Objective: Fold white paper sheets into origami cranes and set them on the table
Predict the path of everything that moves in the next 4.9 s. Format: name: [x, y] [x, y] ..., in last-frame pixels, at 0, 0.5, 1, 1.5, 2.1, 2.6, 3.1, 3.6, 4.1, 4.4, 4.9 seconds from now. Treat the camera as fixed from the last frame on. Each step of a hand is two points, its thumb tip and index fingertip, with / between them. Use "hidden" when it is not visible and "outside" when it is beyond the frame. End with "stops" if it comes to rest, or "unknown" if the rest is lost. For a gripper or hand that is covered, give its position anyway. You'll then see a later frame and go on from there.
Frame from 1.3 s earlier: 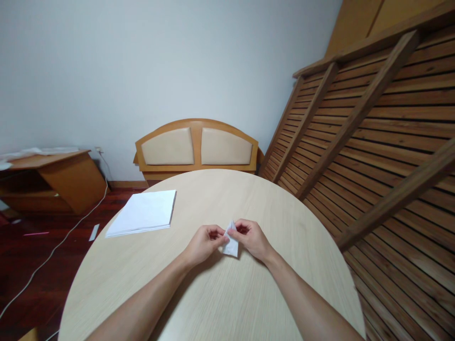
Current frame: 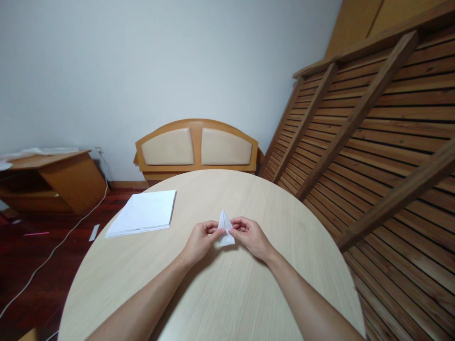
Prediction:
white origami crane: [225, 230] [227, 225] [226, 222] [224, 223] [226, 220] [226, 220] [227, 221] [225, 216] [231, 217] [224, 233] [227, 237]
left hand: [227, 230]/[227, 228] [226, 230]/[220, 224] [225, 226]/[222, 224] [222, 225]/[220, 225] [224, 229]/[222, 222] [222, 228]/[221, 224] [222, 226]/[218, 223] [220, 223]/[214, 222] [217, 217]/[218, 221] [220, 221]/[223, 218] [224, 233]/[229, 224]
right hand: [227, 231]/[227, 225] [230, 226]/[234, 221] [230, 225]/[233, 222] [230, 227]/[229, 224] [229, 230]/[229, 223] [234, 232]/[229, 230] [233, 231]/[229, 231] [229, 233]/[235, 218] [238, 221]/[237, 218] [235, 227]/[231, 228] [236, 228]/[228, 227]

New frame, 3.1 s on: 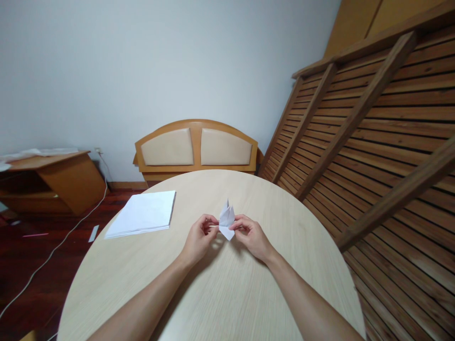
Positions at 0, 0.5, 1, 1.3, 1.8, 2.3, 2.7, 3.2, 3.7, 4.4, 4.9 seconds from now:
white origami crane: [227, 222] [225, 216] [231, 218] [224, 233] [227, 238] [225, 235] [226, 235] [224, 234] [225, 233] [230, 222] [226, 227]
left hand: [222, 226]/[217, 224] [219, 223]/[213, 223] [217, 217]/[218, 222] [220, 222]/[223, 218] [224, 233]/[228, 224] [223, 229]/[225, 222] [224, 228]/[224, 225] [225, 226]/[218, 230] [226, 228]/[225, 226] [221, 221]/[219, 219] [222, 222]/[220, 218]
right hand: [233, 231]/[229, 231] [229, 234]/[234, 218] [238, 221]/[237, 219] [235, 227]/[231, 229] [236, 228]/[228, 228] [237, 236]/[226, 224] [232, 229]/[228, 227] [228, 228]/[231, 229] [227, 228]/[231, 221] [234, 222]/[236, 219] [233, 229]/[224, 227]

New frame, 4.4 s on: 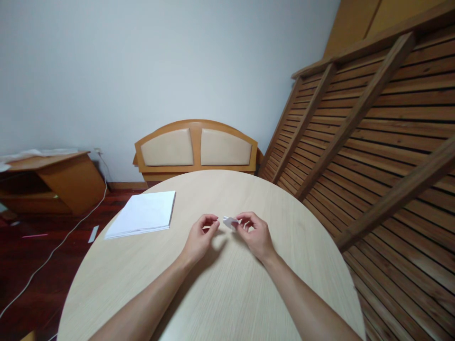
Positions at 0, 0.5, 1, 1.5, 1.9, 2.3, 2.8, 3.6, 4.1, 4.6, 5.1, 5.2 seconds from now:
white origami crane: [230, 223] [226, 227] [222, 226] [225, 227] [226, 227] [227, 228] [226, 231] [226, 230] [229, 226] [227, 230] stops
left hand: [221, 221]/[219, 219] [222, 222]/[219, 218] [222, 226]/[215, 228] [226, 230]/[221, 229] [226, 229]/[222, 226] [225, 229]/[222, 228] [226, 228]/[221, 227] [224, 227]/[220, 228] [226, 230]/[223, 221] [224, 227]/[221, 226] [226, 229]/[226, 231] [225, 228]/[226, 228]
right hand: [234, 222]/[236, 219] [232, 229]/[224, 227] [232, 226]/[227, 222] [228, 229]/[225, 227] [230, 229]/[224, 229] [233, 229]/[224, 229] [235, 230]/[224, 231] [228, 227]/[233, 220] [232, 223]/[235, 216] [228, 227]/[227, 223] [228, 231]/[227, 231] [228, 230]/[227, 230]

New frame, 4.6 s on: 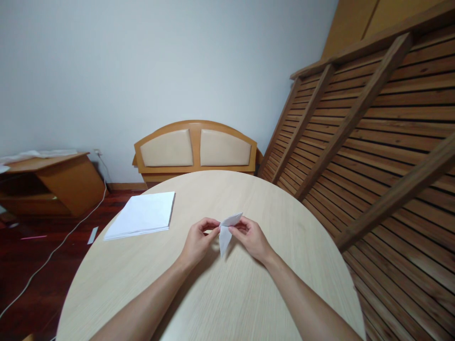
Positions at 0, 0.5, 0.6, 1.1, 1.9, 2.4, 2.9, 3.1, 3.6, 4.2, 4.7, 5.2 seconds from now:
right hand: [228, 228]/[226, 224] [227, 232]/[227, 231] [228, 231]/[227, 231] [227, 229]/[225, 226] [229, 229]/[228, 230] [231, 224]/[229, 225] [231, 225]/[226, 223] [231, 226]/[227, 223] [230, 225]/[228, 222] [231, 225]/[231, 221] [232, 224]/[230, 220] [235, 225]/[234, 212]

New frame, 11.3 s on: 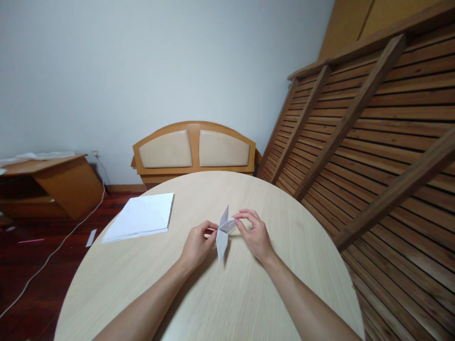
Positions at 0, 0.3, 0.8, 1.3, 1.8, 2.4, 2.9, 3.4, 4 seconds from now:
white origami crane: [224, 230] [227, 235] [224, 229] [221, 226] [223, 221] [224, 222] stops
left hand: [218, 231]/[221, 231] [224, 233]/[222, 234] [223, 231]/[218, 227] [221, 231]/[223, 226] [222, 233]/[222, 228] [222, 231]/[216, 221] [222, 231]/[218, 222] [222, 230]/[217, 226] [222, 231]/[216, 225]
right hand: [237, 219]/[234, 218] [237, 217]/[238, 215] [233, 222]/[235, 211] [232, 226]/[232, 213] [227, 230]/[226, 226] [226, 233]/[227, 222] [226, 232]/[230, 221] [227, 230]/[231, 227] [226, 232]/[233, 226]

